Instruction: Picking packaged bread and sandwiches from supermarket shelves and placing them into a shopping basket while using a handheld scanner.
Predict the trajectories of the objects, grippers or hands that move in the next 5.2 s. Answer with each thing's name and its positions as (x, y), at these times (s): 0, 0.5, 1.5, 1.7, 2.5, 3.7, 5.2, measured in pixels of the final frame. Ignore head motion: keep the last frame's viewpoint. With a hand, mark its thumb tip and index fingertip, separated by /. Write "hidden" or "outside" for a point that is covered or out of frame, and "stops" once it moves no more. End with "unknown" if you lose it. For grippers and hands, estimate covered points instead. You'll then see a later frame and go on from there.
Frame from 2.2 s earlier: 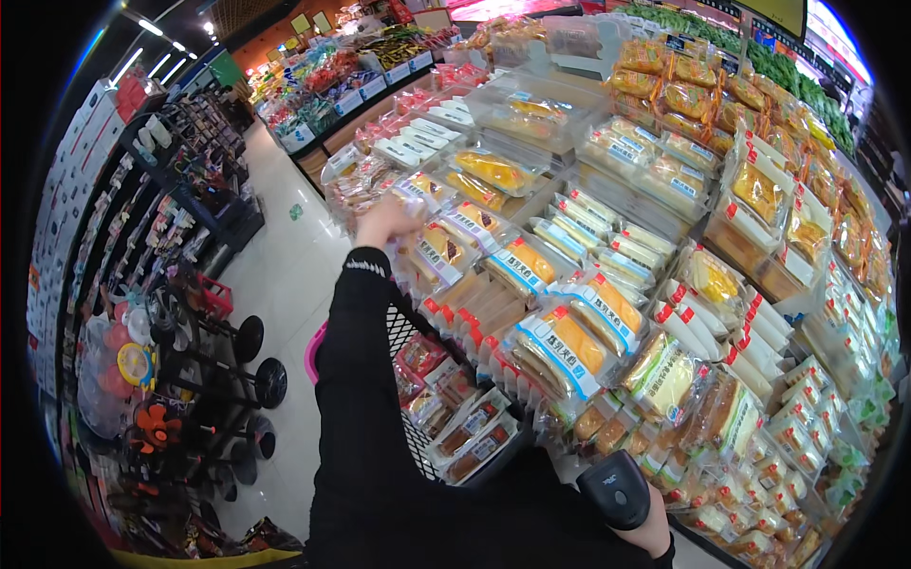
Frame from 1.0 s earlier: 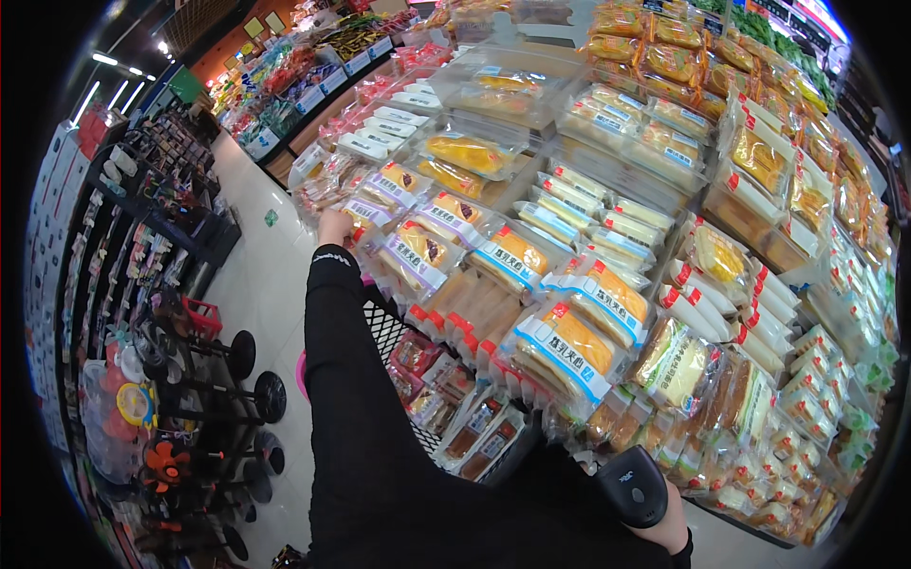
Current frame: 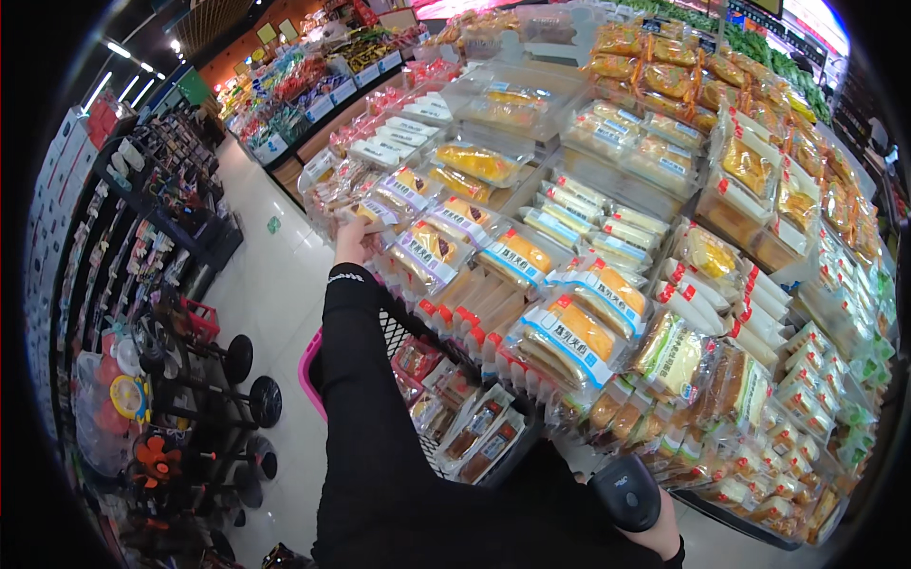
black handheld barcode scanner: (625, 492) (601, 470) (584, 463) (582, 465) (593, 484) (551, 529) (557, 518)
purple-label sandwich pack: (370, 215) (357, 233) (382, 227) (390, 226) (390, 218) hidden (382, 220)
left hand: (367, 216)/(369, 220) (331, 220)/(335, 223) (383, 201)/(379, 202) (373, 194)/(365, 197) (375, 197)/(355, 194) (420, 418)/(416, 414) (393, 428)/(414, 412)
right hand: (611, 525)/(623, 485) (589, 503)/(597, 457) (568, 496)/(585, 445) (568, 499)/(585, 447) (579, 518)/(592, 471) (545, 556)/(545, 524) (552, 540)/(552, 509)

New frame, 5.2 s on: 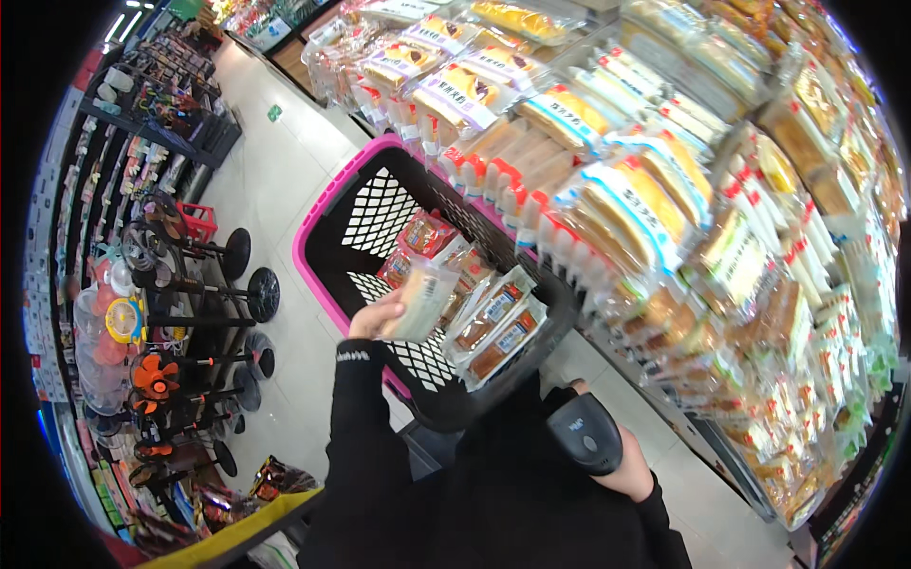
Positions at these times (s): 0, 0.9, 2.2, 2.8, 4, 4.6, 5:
black handheld barcode scanner: (585, 434) (662, 476) (673, 403) (671, 410) (649, 385) (643, 368) (645, 366)
purple-label sandwich pack: (420, 302) (547, 281) (476, 64) (487, 59) (470, 65) (491, 65) (508, 57)
left hand: (394, 312)/(418, 292) (537, 304)/(565, 231) (479, 40)/(452, 35) (511, 72)/(470, 68) (407, 67)/(425, 59) (517, 73)/(507, 60) (505, 74)/(508, 71)
right hand: (577, 461)/(580, 422) (651, 503)/(661, 463) (662, 436)/(672, 391) (658, 442)/(670, 395) (641, 422)/(647, 369) (634, 401)/(639, 340) (638, 401)/(645, 345)

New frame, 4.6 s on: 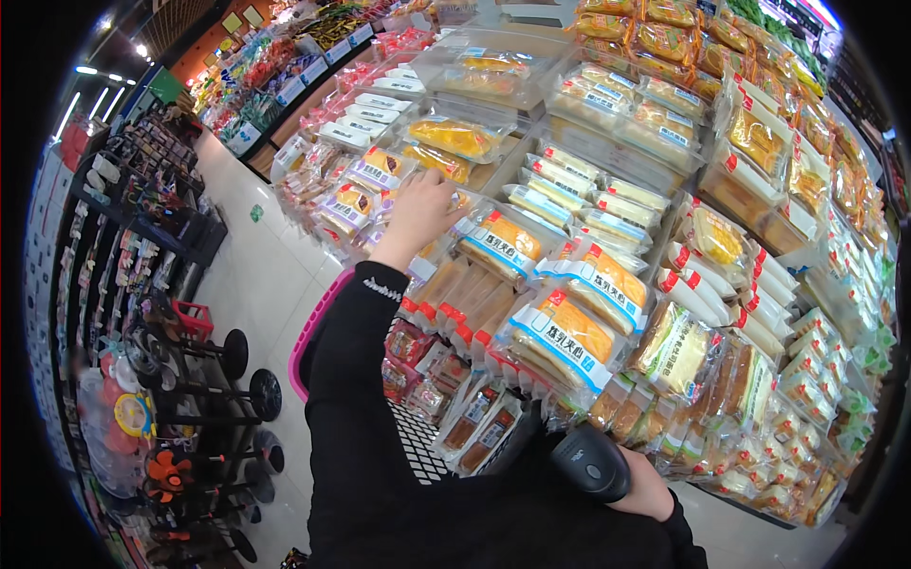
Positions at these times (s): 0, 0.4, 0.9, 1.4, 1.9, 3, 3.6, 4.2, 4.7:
black handheld barcode scanner: (592, 464) (595, 460) (596, 464) (612, 493) (598, 524) (531, 482) (527, 476) (554, 495) (593, 543)
brown bread in clear and red wrapper: hidden hidden hidden hidden (452, 396) hidden hidden (412, 444) (513, 559)
left hand: (459, 208)/(448, 195) (446, 217)/(449, 212) (435, 221)/(438, 214) (421, 290)/(423, 275) (431, 463)/(427, 456) (479, 382)/(474, 372) (469, 376)/(464, 367) (382, 407)/(385, 408) (503, 492)/(523, 484)
right hand: (586, 491)/(588, 440) (591, 489)/(595, 443) (591, 492)/(596, 443) (606, 519)/(607, 479) (601, 543)/(597, 516) (522, 507)/(533, 476) (518, 500)/(528, 471) (555, 525)/(554, 487) (594, 563)/(586, 535)

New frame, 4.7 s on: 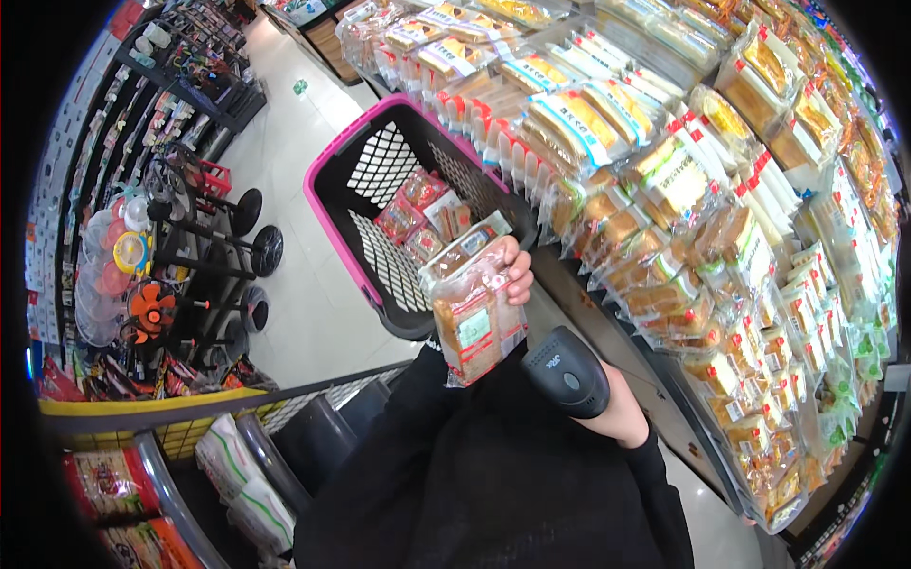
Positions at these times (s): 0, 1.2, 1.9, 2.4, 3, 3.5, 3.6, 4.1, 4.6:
black handheld barcode scanner: (567, 373) (411, 335) (431, 347) (446, 341) (444, 326) (431, 311) (429, 313) (450, 340) (453, 343)
brown bread in clear and red wrapper: (477, 321) (366, 243) (387, 275) (408, 278) (389, 251) (408, 221) (413, 211) (432, 254) (426, 257)
left hand: (484, 260)/(507, 262) (365, 200)/(369, 207) (384, 227)/(391, 233) (410, 236)/(420, 240) (396, 225)/(416, 218) (409, 200)/(413, 206) (416, 197)/(417, 202) (434, 240)/(434, 241) (436, 221)/(435, 219)
right hand: (562, 405)/(560, 358) (403, 355)/(401, 305) (423, 372)/(425, 330) (426, 362)/(438, 313) (419, 338)/(439, 305) (413, 330)/(437, 288) (412, 331)/(433, 291) (431, 354)/(451, 327) (433, 355)/(455, 335)

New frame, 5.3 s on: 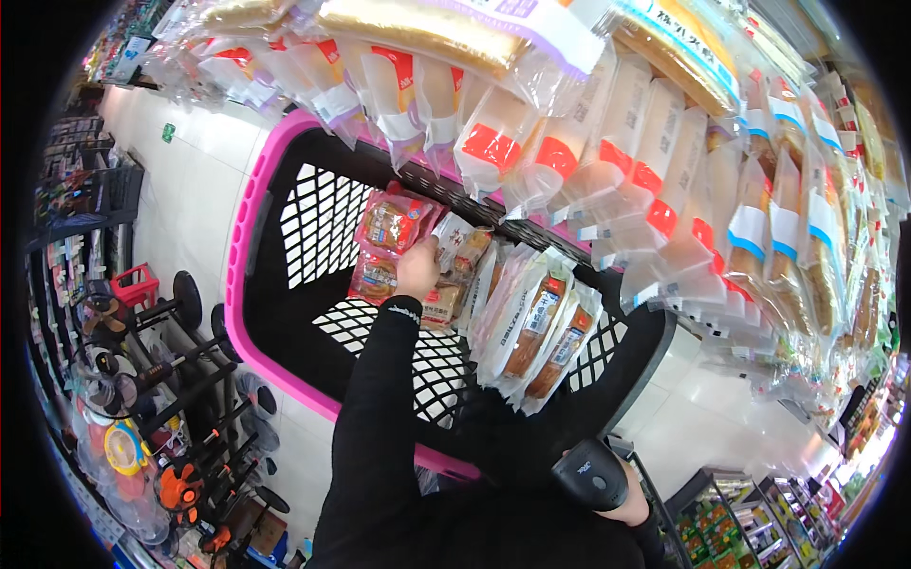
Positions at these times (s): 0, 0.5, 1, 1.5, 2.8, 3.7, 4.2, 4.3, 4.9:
black handheld barcode scanner: (589, 475) (599, 498) (615, 534) (616, 542) (623, 540) (610, 484) (579, 478) (575, 480) (601, 451)
round bun in white wrapper: (451, 242) (399, 350) (445, 559) (438, 491) (463, 431) (485, 357) (498, 377) (497, 377) (436, 324)
left hand: (432, 255)/(434, 248) (313, 358)/(316, 351) outside (367, 515)/(385, 520) (482, 515)/(543, 501) (439, 394)/(432, 395) (472, 390)/(469, 389) (469, 389)/(467, 387) (407, 356)/(402, 353)
right hand: (583, 507)/(582, 456) (594, 523)/(594, 480) (608, 547)/(609, 527) (610, 557)/(613, 538) (607, 561)/(618, 538) (599, 512)/(607, 482) (568, 508)/(573, 477) (564, 510)/(569, 475) (590, 485)/(595, 453)

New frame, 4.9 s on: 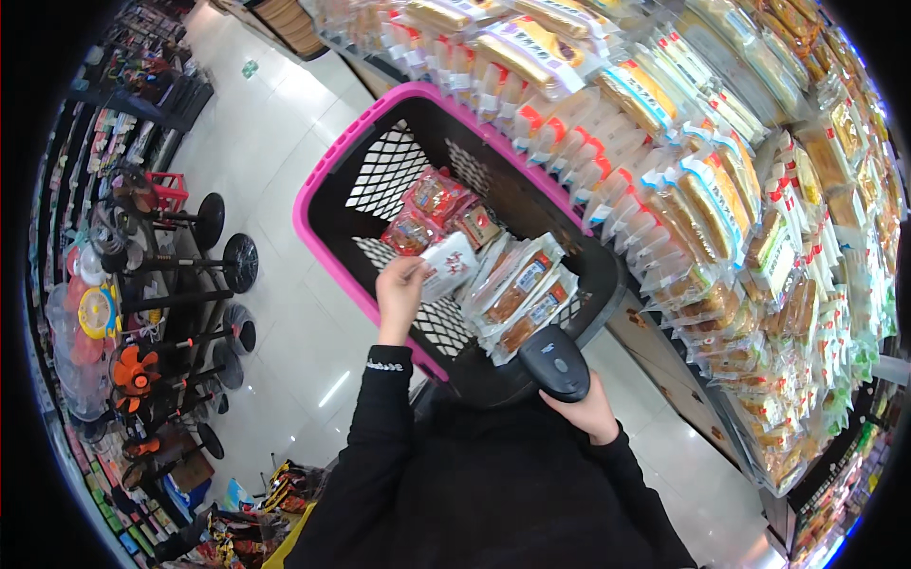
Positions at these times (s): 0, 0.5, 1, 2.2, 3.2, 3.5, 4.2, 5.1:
black handheld barcode scanner: (554, 363) (570, 364) (582, 340) (565, 311) (448, 229) (471, 227) (452, 200) (382, 148)
black shopping basket with pink rim: (453, 245) (453, 245) (453, 245) (450, 246) (363, 183) (362, 180) (355, 174) (298, 134)
round bun in white wrapper: (447, 266) (487, 246) (490, 243) (418, 189) stops
left hand: (424, 267)/(421, 264) (468, 251)/(469, 249) (482, 269)/(476, 255) (415, 337)/(390, 322) (334, 272)/(319, 261) (345, 278)/(325, 267) (328, 262)/(309, 252) (279, 218)/(263, 214)
right hand: (541, 394)/(549, 366) (568, 394)/(567, 360) (581, 368)/(583, 343) (570, 338)/(568, 316) (454, 258)/(453, 247) (474, 255)/(474, 247) (455, 227)/(458, 217) (372, 170)/(379, 165)

